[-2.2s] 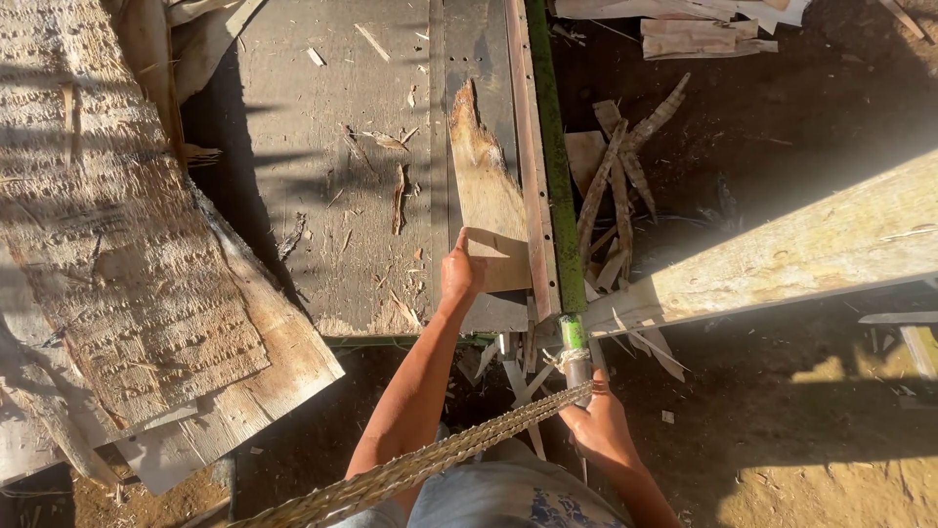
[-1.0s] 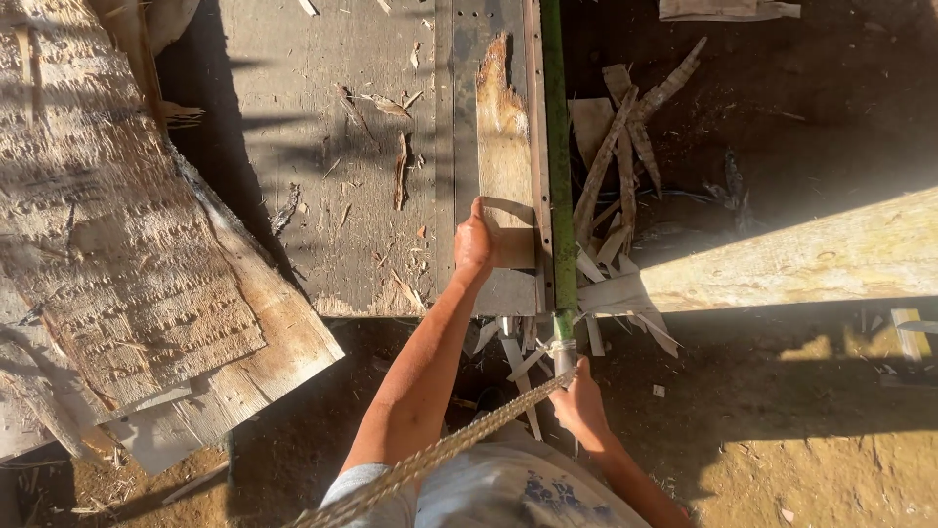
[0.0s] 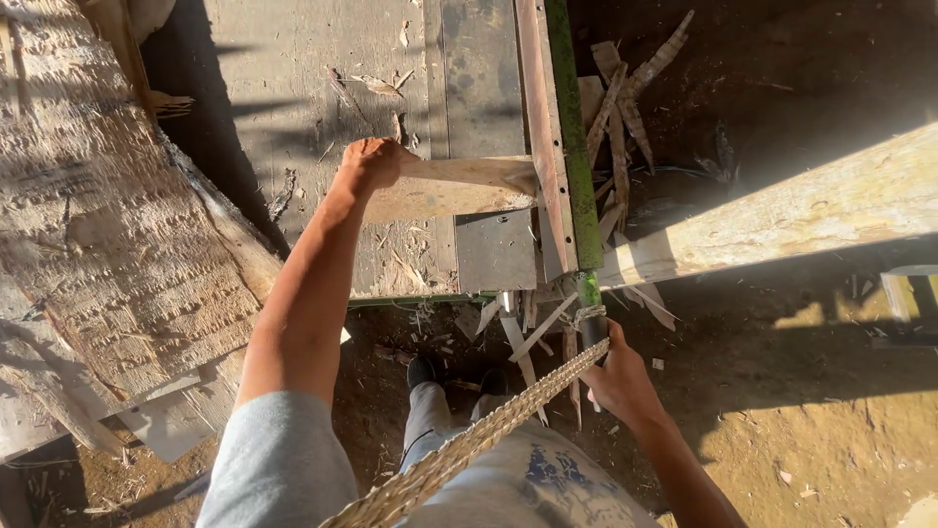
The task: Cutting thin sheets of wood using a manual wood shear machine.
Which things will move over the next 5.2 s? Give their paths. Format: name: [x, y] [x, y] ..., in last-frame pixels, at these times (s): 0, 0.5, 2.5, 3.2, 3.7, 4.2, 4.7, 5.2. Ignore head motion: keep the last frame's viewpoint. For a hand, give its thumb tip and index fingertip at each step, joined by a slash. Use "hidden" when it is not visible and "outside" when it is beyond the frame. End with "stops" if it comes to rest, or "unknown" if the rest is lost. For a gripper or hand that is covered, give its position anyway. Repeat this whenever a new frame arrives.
shear blade with green lever handle: [558, 132] [564, 143] [540, 81] stops
rough ridged veneer sheet: [95, 191] [95, 191] [95, 191] [62, 189] [209, 214] [322, 202] [426, 145] [435, 161]
left hand: [391, 158]/[415, 156] [395, 161]/[420, 165] [147, 347]/[90, 376] [113, 384]/[112, 358] [272, 383]/[289, 373] [362, 292]/[379, 271] [398, 316]/[433, 311] [384, 352]/[396, 339]

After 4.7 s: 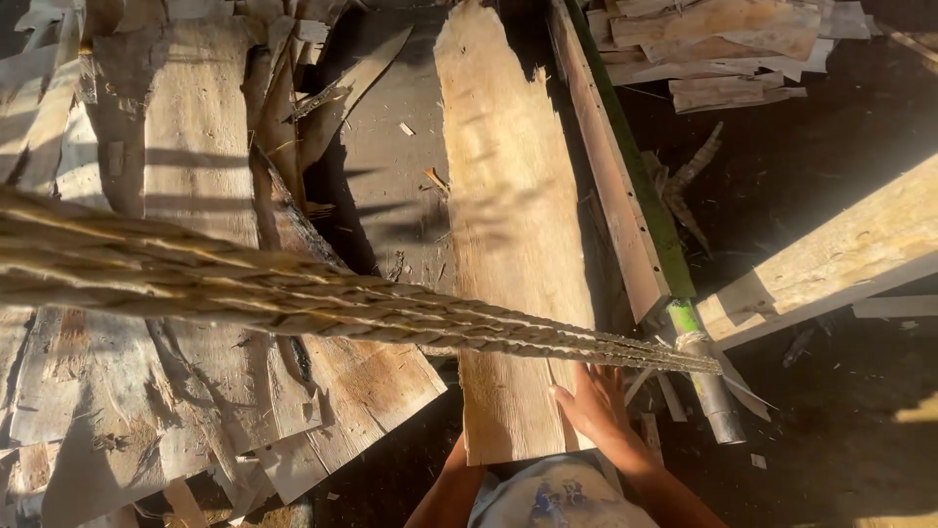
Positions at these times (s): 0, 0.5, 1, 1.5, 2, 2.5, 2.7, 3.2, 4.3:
shear blade with green lever handle: [624, 176] [624, 176] [624, 176] [624, 176] [642, 178] [639, 176] [630, 175] [629, 174] [612, 208]
rough ridged veneer sheet: [513, 227] [517, 242] [540, 247] [536, 240] [554, 236] [545, 217] [542, 210] [543, 198] [544, 213]
left hand: [495, 367]/[524, 364] [485, 399]/[491, 393] [509, 418]/[508, 397] [518, 434]/[509, 406] [544, 423]/[536, 391] [536, 390]/[524, 372] [528, 377]/[526, 370] [528, 348]/[515, 327] [527, 342]/[510, 320]
right hand: [545, 397]/[564, 352] [589, 405]/[592, 395] [619, 415]/[615, 407] [632, 413]/[631, 400] [737, 390]/[711, 360] [707, 400]/[707, 353] [696, 401]/[702, 356] [695, 394]/[705, 359] [654, 393]/[663, 377]

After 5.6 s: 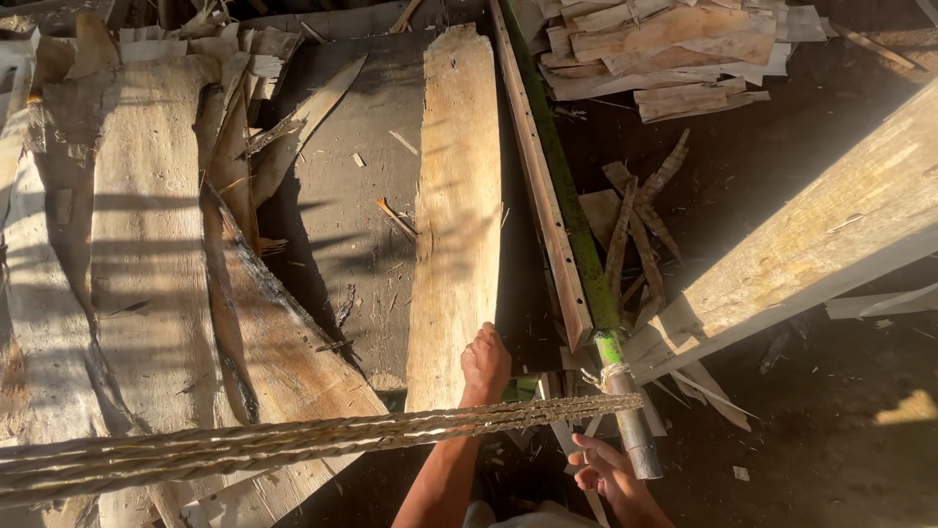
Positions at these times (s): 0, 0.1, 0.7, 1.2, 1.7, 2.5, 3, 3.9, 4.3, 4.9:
shear blade with green lever handle: [560, 198] [560, 198] [560, 198] [555, 206] [541, 200] [535, 222] [533, 225] [536, 232] [526, 222] [522, 226]
rough ridged veneer sheet: [457, 213] [458, 209] [493, 255] [490, 254] [501, 274] [500, 248] [501, 238] [493, 234] [478, 239] [445, 267]
left hand: [489, 339]/[485, 332] [480, 326]/[483, 323] [459, 383]/[450, 370] [476, 442]/[458, 392] [491, 452]/[484, 421] [500, 409]/[483, 371] [497, 361]/[483, 333] [494, 346]/[471, 317] [467, 377]/[462, 364] [387, 424]/[402, 404]
right hand: [593, 446]/[576, 439] [581, 446]/[570, 441] [583, 465]/[566, 440] [657, 411]/[625, 405] [602, 431]/[604, 394] [589, 446]/[600, 422] [587, 434]/[601, 420] [595, 433]/[599, 427] [593, 424]/[603, 421] [589, 422]/[603, 415]

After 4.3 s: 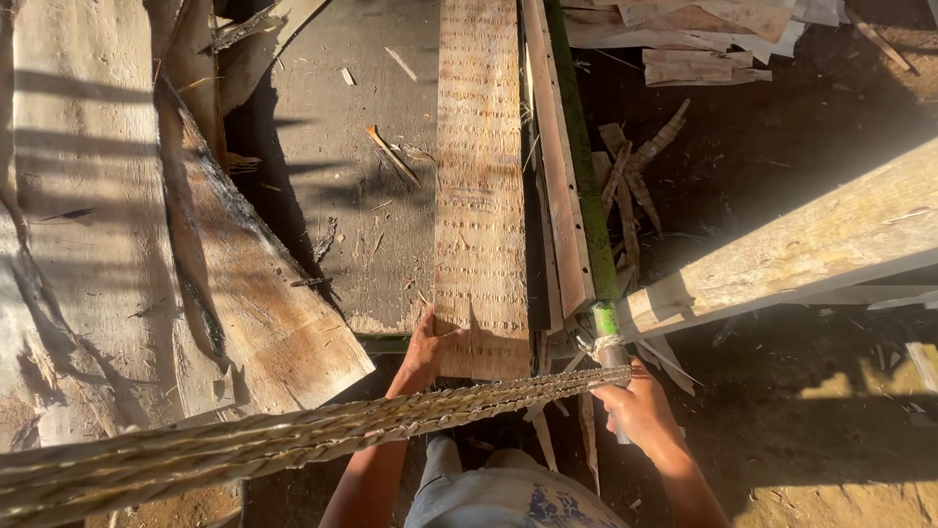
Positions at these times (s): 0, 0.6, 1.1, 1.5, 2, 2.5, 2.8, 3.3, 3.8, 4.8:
rough ridged veneer sheet: [481, 183] [446, 211] [406, 261] [410, 266] [411, 241] [391, 230] [338, 210] [315, 217] [319, 196] [148, 325]
thin veneer offcut strip: hidden [432, 206] [432, 206] [432, 206] [426, 269] [521, 377] [574, 366] [571, 371] [433, 424] hidden
left hand: [459, 328]/[451, 313] [376, 372]/[390, 352] [315, 463]/[307, 438] [295, 494]/[291, 483] outside/[295, 525] [234, 457]/[233, 448] [133, 395]/[115, 393] [311, 274]/[328, 269] [284, 277]/[286, 248] outside
right hand: [596, 384]/[604, 381] [591, 381]/[603, 375] [590, 383]/[579, 375] [487, 261]/[502, 213] [470, 307]/[478, 311] [578, 406]/[586, 401] [610, 382]/[626, 367] [601, 365]/[605, 359] [502, 386]/[511, 373] [456, 334]/[447, 331]

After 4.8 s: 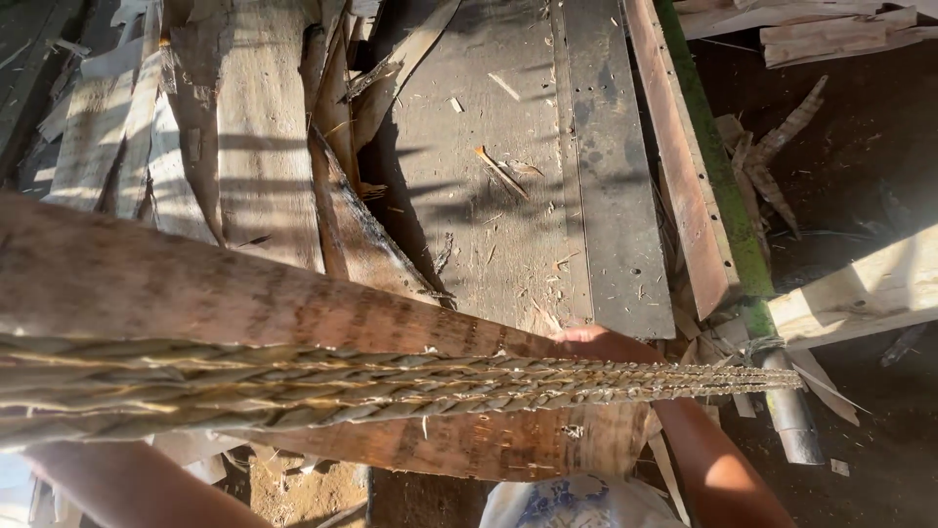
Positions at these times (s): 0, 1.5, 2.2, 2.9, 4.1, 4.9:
shear blade with green lever handle: [696, 161] [685, 165] [679, 180] [674, 185] [690, 146] [690, 146]
rough ridged veneer sheet: [315, 330] [608, 191] [609, 197] [596, 203] [596, 211] [592, 215]
left hand: outside [595, 336]/[589, 325] [596, 321]/[580, 308] [588, 307]/[579, 301] [556, 281]/[576, 288] [563, 248]/[565, 258]
right hand: [569, 348]/[556, 345] [733, 411]/[742, 373] [730, 406]/[741, 375] [707, 393]/[716, 381] [640, 437]/[639, 407] [656, 453]/[667, 414]

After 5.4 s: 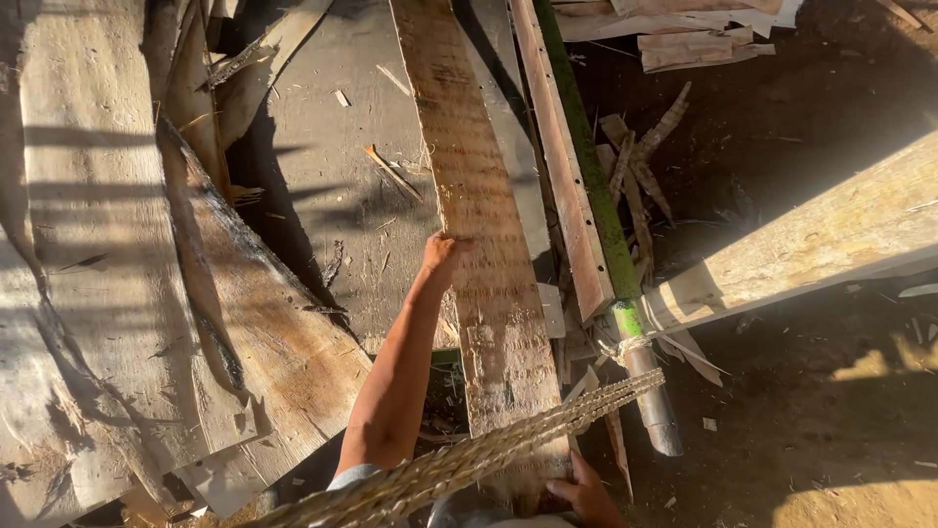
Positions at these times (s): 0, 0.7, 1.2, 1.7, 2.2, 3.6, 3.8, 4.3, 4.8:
rough ridged veneer sheet: [481, 235] [391, 300] [386, 302] [287, 310] outside hidden hidden hidden hidden
long smooth veneer sheet: [100, 235] [100, 235] [100, 235] [100, 235] [100, 235] [100, 235] [100, 235] [71, 260] [54, 264]
left hand: [474, 242]/[469, 235] [353, 325]/[350, 321] [368, 383]/[340, 352] [105, 439]/[123, 400] outside [146, 441]/[88, 434] [134, 418]/[59, 410] [82, 422]/[35, 413] [115, 440]/[88, 412]
right hand: [553, 479]/[562, 449] [565, 485]/[565, 459] [574, 487]/[572, 470] [561, 420]/[557, 400] [135, 490]/[125, 474] [288, 431]/[293, 404] [253, 401]/[264, 366] [227, 369]/[262, 337] [205, 350]/[241, 318]

